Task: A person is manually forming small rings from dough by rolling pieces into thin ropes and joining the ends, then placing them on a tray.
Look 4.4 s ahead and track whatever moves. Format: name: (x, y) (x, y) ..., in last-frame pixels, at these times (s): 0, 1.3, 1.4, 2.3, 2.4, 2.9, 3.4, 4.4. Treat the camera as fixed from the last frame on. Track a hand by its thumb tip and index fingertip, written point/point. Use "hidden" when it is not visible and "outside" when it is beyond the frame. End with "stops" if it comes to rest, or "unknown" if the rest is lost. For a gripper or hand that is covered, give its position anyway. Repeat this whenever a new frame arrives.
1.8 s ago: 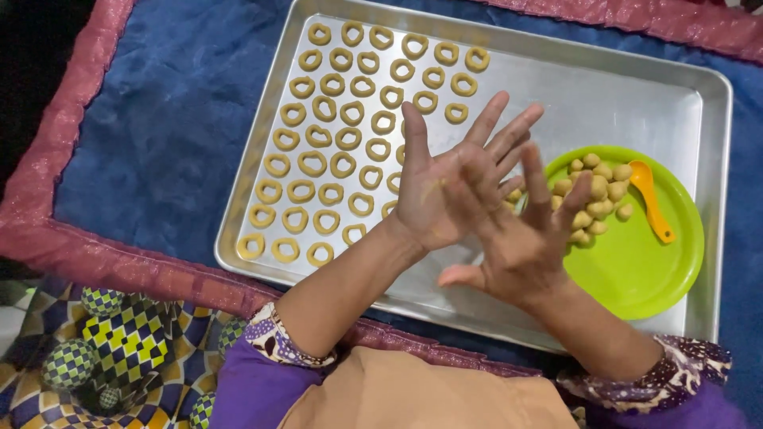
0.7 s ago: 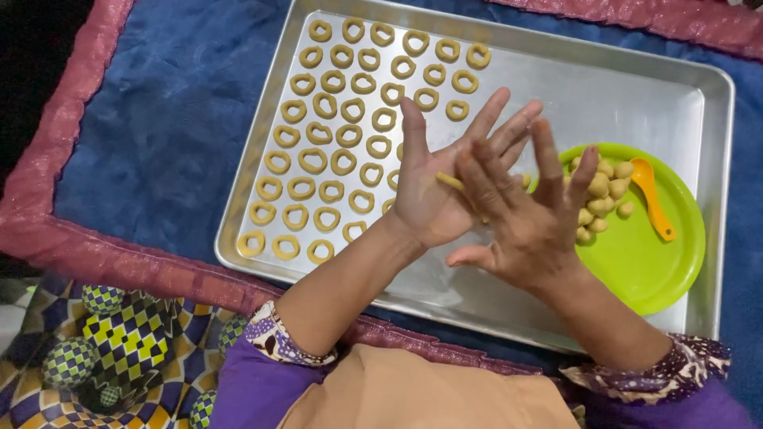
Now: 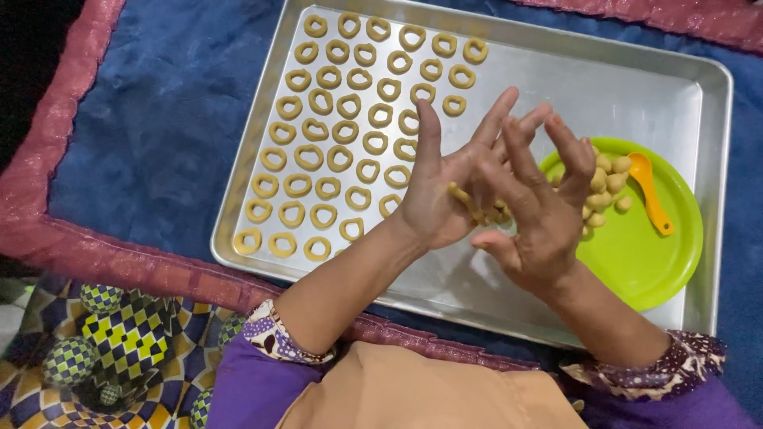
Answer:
yellow dough piece: (469, 203) (505, 149) (508, 151) (474, 123) (458, 119) (437, 122) (428, 126) (428, 126)
left hand: (409, 109)/(521, 90) (490, 127)/(485, 104) (489, 131)/(488, 110) (459, 114)/(463, 93) (446, 111)/(449, 96) (425, 107)/(427, 102) (421, 110)/(435, 87) (430, 103)/(485, 86)
right hand: (470, 240)/(471, 163) (522, 158)/(531, 133) (527, 150)/(530, 130) (480, 107)/(478, 102) (466, 106)/(464, 100) (454, 110)/(454, 115) (485, 134)/(480, 141) (479, 166)/(485, 153)

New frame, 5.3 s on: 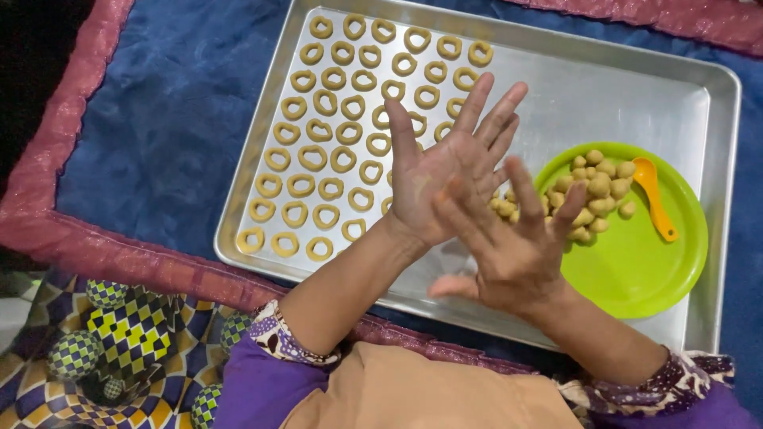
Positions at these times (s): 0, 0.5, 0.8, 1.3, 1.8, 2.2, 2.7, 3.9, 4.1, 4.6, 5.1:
yellow dough piece: (457, 186) (439, 195) (437, 194) (435, 193) (437, 192) (461, 189) (455, 185) (473, 202) (436, 196) (480, 211) (534, 160)
left hand: (385, 105)/(492, 77) (386, 111)/(496, 84) (397, 105)/(499, 87) (404, 104)/(500, 94) (409, 108)/(517, 97) (411, 111)/(516, 101) (410, 111)/(517, 100) (411, 111)/(529, 101) (412, 103)/(513, 97) (437, 122)/(532, 102) (526, 174)/(532, 164)
right hand: (421, 291)/(431, 195) (414, 296)/(424, 203) (424, 282)/(434, 186) (416, 292)/(425, 198) (427, 299)/(427, 200) (437, 262)/(456, 161) (437, 264)/(455, 163) (455, 268)/(480, 154) (419, 291)/(426, 199) (467, 243)/(472, 173) (572, 158)/(536, 147)

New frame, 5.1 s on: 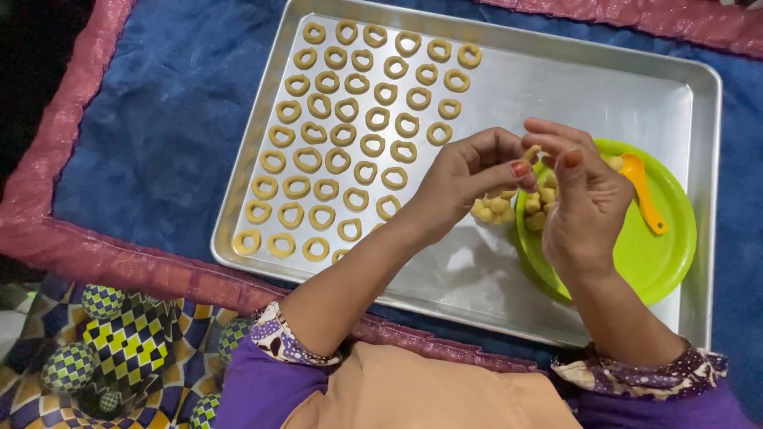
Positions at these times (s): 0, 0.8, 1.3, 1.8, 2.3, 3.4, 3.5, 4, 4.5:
yellow dough piece: (528, 158) (500, 156) (504, 158) (459, 144) (447, 154) hidden hidden hidden hidden
left hand: (520, 172)/(526, 162) (491, 148)/(490, 127) (492, 159)/(499, 149) (445, 141)/(446, 129) (440, 140)/(435, 136) (380, 83)/(477, 51) (372, 99)/(481, 57) (359, 97)/(472, 62) (358, 91)/(477, 60)
right hand: (566, 156)/(530, 146) (527, 167)/(531, 145) (519, 157)/(525, 143) (474, 137)/(472, 131) (456, 143)/(459, 143) (420, 271)/(427, 188) (433, 256)/(445, 159) (429, 264)/(440, 169) (411, 295)/(413, 219)

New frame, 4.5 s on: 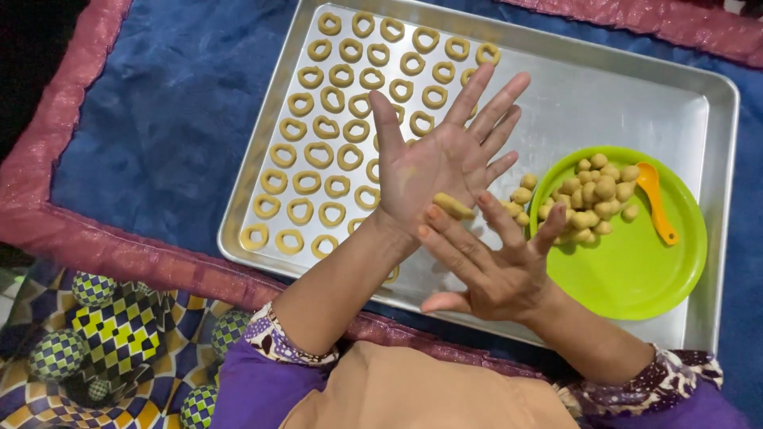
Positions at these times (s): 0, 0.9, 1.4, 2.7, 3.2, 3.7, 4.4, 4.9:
yellow dough piece: (453, 206) hidden hidden (475, 189) (477, 192) (475, 192) (472, 191) (478, 200)
left hand: (367, 90)/(493, 64) (409, 116)/(523, 92) (422, 121)/(523, 92) (394, 105)/(501, 84) (397, 107)/(513, 80) (405, 104)/(508, 89) (393, 101)/(499, 86) (391, 99)/(516, 80)
right hand: (412, 302)/(417, 225) (443, 282)/(438, 188) (455, 268)/(453, 188) (475, 218)/(485, 210) (472, 185)/(483, 196) (442, 228)/(437, 223) (473, 239)/(490, 232) (495, 203)/(504, 189)

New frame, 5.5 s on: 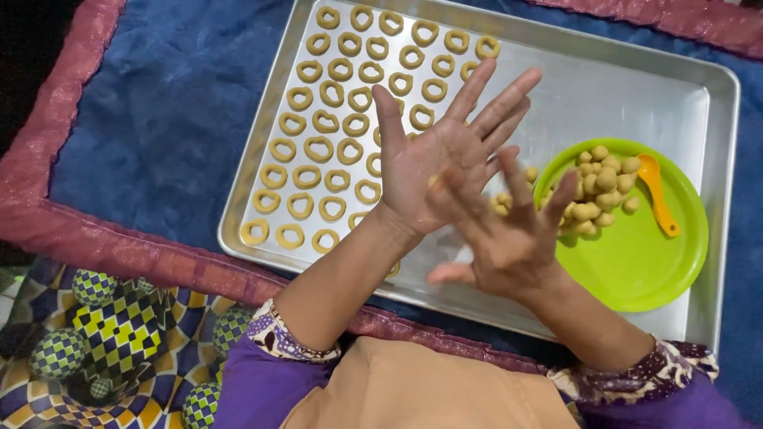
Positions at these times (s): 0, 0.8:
yellow dough piece: (436, 184) (447, 159)
right hand: (418, 276)/(426, 182) (429, 247)/(447, 148)

